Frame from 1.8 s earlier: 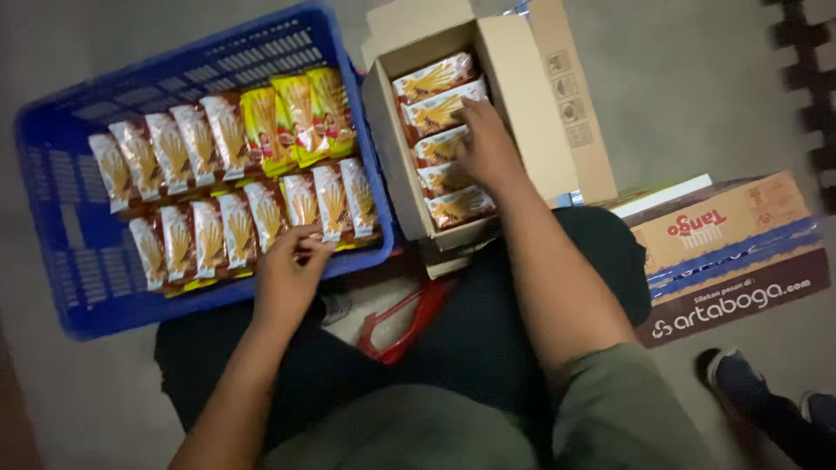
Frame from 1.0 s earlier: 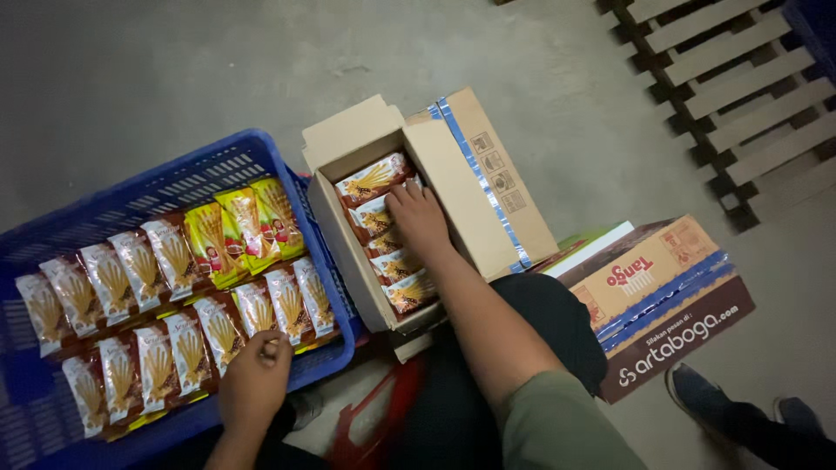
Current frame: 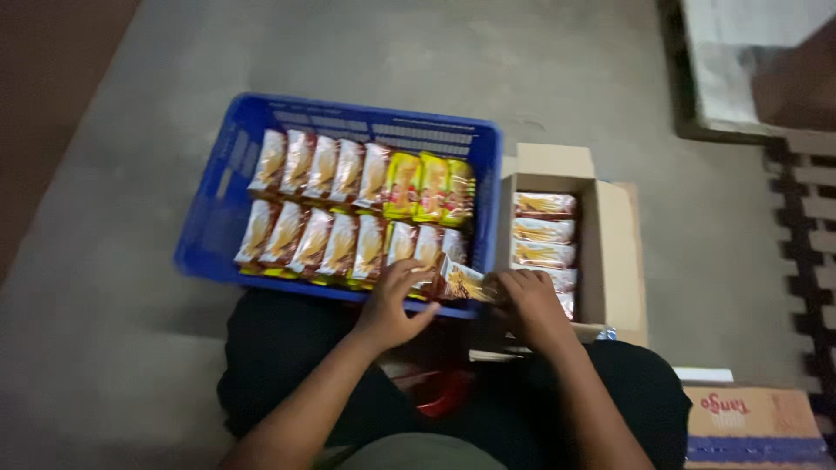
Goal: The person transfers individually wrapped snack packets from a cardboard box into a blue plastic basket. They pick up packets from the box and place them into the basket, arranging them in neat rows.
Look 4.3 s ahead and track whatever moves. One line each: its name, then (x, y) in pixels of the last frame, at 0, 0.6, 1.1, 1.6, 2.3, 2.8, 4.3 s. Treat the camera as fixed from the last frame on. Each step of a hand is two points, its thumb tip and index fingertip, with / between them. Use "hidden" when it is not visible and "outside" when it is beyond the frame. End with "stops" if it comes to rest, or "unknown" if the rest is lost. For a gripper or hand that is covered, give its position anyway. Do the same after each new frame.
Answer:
white and brown snack packet: (468, 282) (425, 290) (387, 174) (400, 173) stops
left hand: (435, 306)/(433, 277) (405, 311)/(412, 299) (397, 207)/(389, 194) (417, 206)/(399, 188) (404, 220)/(402, 181) (395, 238)/(392, 229) (401, 266)/(394, 283)
right hand: (498, 315)/(495, 283) (453, 310)/(460, 285) (431, 324)/(438, 295) (437, 333)/(438, 291) (449, 335)/(443, 295) (448, 330)/(439, 292) (546, 229)/(551, 194)

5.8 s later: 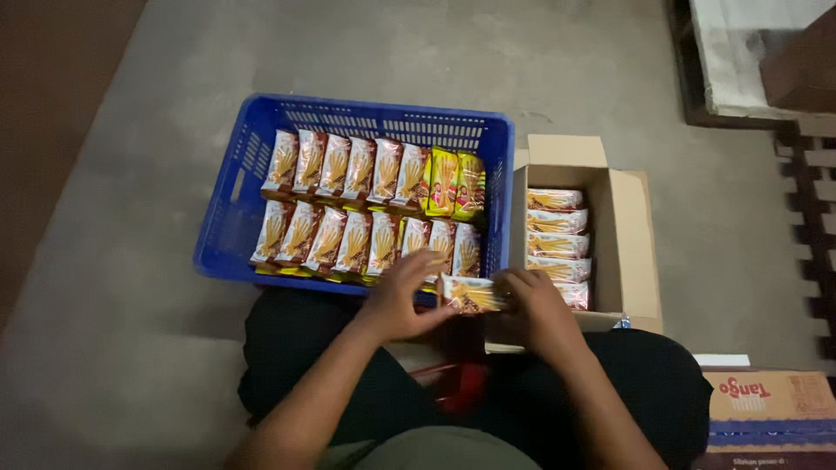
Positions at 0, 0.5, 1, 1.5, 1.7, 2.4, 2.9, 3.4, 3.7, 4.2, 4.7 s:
white and brown snack packet: (473, 295) (442, 284) (433, 177) (443, 177) stops
left hand: (454, 311)/(450, 271) (421, 310)/(426, 279) (431, 209)/(422, 194) (463, 215)/(441, 186) (454, 216)/(438, 189) (457, 201)/(439, 176) (454, 242)/(454, 234) (461, 287)/(463, 281) (468, 278)/(459, 285) (465, 275)/(457, 284) (464, 272)/(452, 283)
right hand: (502, 323)/(491, 283) (468, 307)/(466, 273) (510, 292)/(515, 277) (507, 294)/(507, 280) (506, 292)/(505, 277) (505, 290)/(504, 273) (505, 291)/(503, 279) (507, 291)/(524, 273) (568, 264)/(569, 250) (549, 298)/(545, 284) (550, 310)/(548, 288)

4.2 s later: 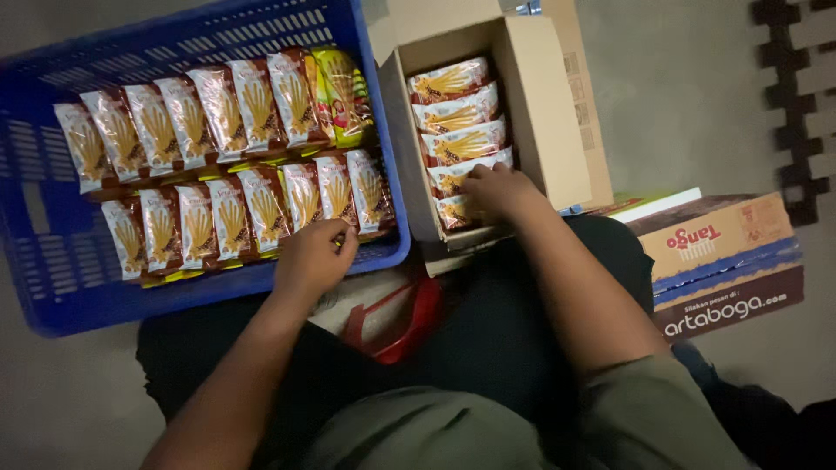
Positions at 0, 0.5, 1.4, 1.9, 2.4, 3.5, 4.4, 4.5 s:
white and brown snack packet: (466, 210) (473, 208) (400, 228) (368, 283) (279, 144) (330, 89) stops
left hand: (354, 232)/(350, 242) (351, 229)/(344, 245) (351, 236)/(349, 238) (365, 297)/(363, 271) (308, 184)/(284, 176) (338, 121)/(307, 89) (328, 119)/(296, 97) (329, 122)/(293, 100)
right hand: (473, 207)/(466, 190) (477, 219)/(470, 194) (439, 234)/(425, 207) (415, 280)/(396, 259) (432, 223)/(432, 181) (421, 222)/(434, 191) (426, 221)/(436, 195) (428, 222)/(436, 183)

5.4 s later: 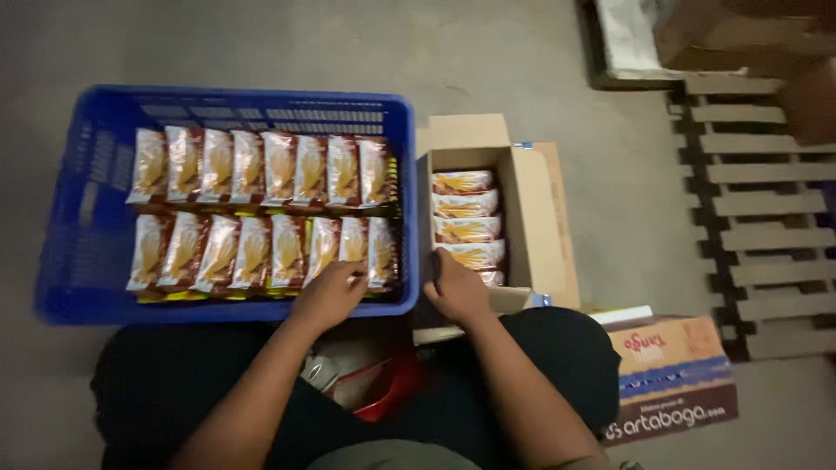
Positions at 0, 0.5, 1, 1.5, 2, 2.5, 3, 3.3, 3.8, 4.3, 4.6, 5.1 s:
white and brown snack packet: (470, 256) (470, 256) (470, 256) (466, 249) (469, 239) (357, 321) (151, 243) (135, 242) (152, 243) (153, 243) (156, 241) (141, 255)
left hand: (367, 280)/(368, 273) (372, 278)/(371, 282) (372, 273)/(371, 277) (373, 269)/(372, 274) (375, 274)/(376, 272) (356, 349)/(348, 326) (173, 271)/(160, 266) (149, 265)/(142, 250) (179, 263)/(175, 223) (183, 259)/(172, 224) (167, 249)/(166, 220) (255, 281)/(262, 278)
right hand: (428, 283)/(438, 252) (493, 243)/(495, 223) (480, 256)/(472, 242) (483, 251)/(475, 244) (485, 270)/(481, 234) (403, 337)/(398, 315) (406, 304)/(395, 268) (417, 298)/(406, 273) (426, 298)/(418, 278) (432, 299)/(420, 279) (420, 299)/(411, 278) (418, 297)/(402, 279)

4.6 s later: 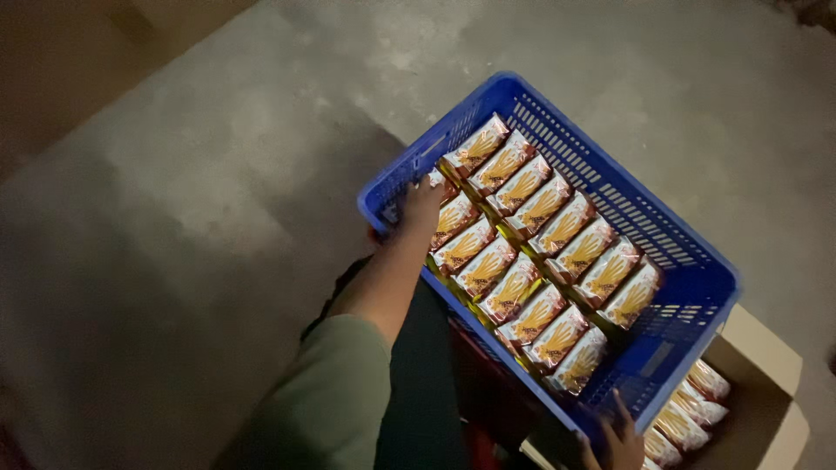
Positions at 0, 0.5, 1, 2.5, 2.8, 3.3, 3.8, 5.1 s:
white and brown snack packet: (681, 428) (681, 428) (681, 428) (660, 415) (684, 413) (702, 462) outside (453, 222)
left hand: (425, 205)/(441, 184) (510, 316)/(511, 316) (522, 352)/(517, 346) (551, 338)/(522, 350) (551, 341)/(520, 346) (549, 358)/(552, 357) outside (436, 233)/(442, 237)
right hand: (577, 432)/(584, 407) (576, 428)/(579, 402) (609, 446)/(616, 426) (676, 439)/(673, 416) (671, 436)/(694, 426) outside outside (562, 450)/(586, 413)

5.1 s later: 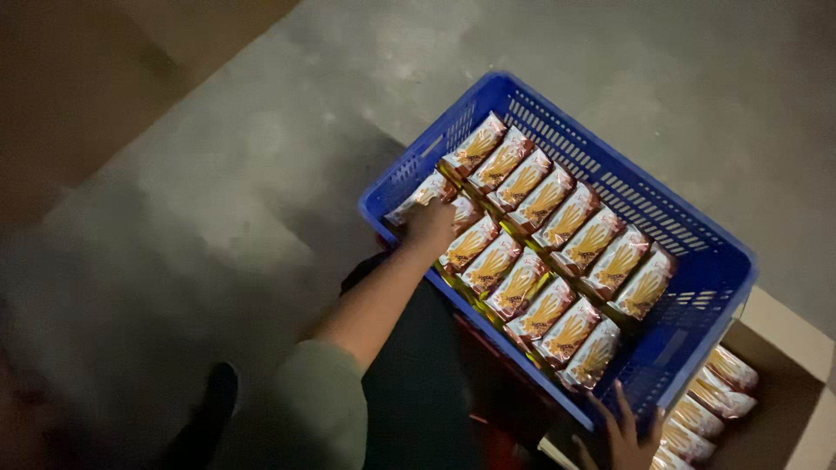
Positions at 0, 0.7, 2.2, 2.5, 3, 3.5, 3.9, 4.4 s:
white and brown snack packet: (455, 215) (452, 214) (436, 209) stops
white and brown snack packet: (717, 396) (717, 396) (717, 396) (717, 396) (717, 396) (703, 379) (712, 382) (792, 452)
left hand: (438, 228)/(444, 231) (440, 226)/(447, 216) (550, 354)/(527, 361) (552, 363)/(540, 357) (546, 361)/(541, 355) (535, 354)/(523, 351) (541, 355)/(529, 352) (555, 364)/(542, 358)
right hand: (573, 436)/(594, 397) (576, 438)/(586, 403) (590, 441)/(592, 422) (620, 456)/(617, 437) (707, 409)/(749, 388) (704, 410)/(712, 390) (680, 400)/(717, 390) outside/(801, 455)

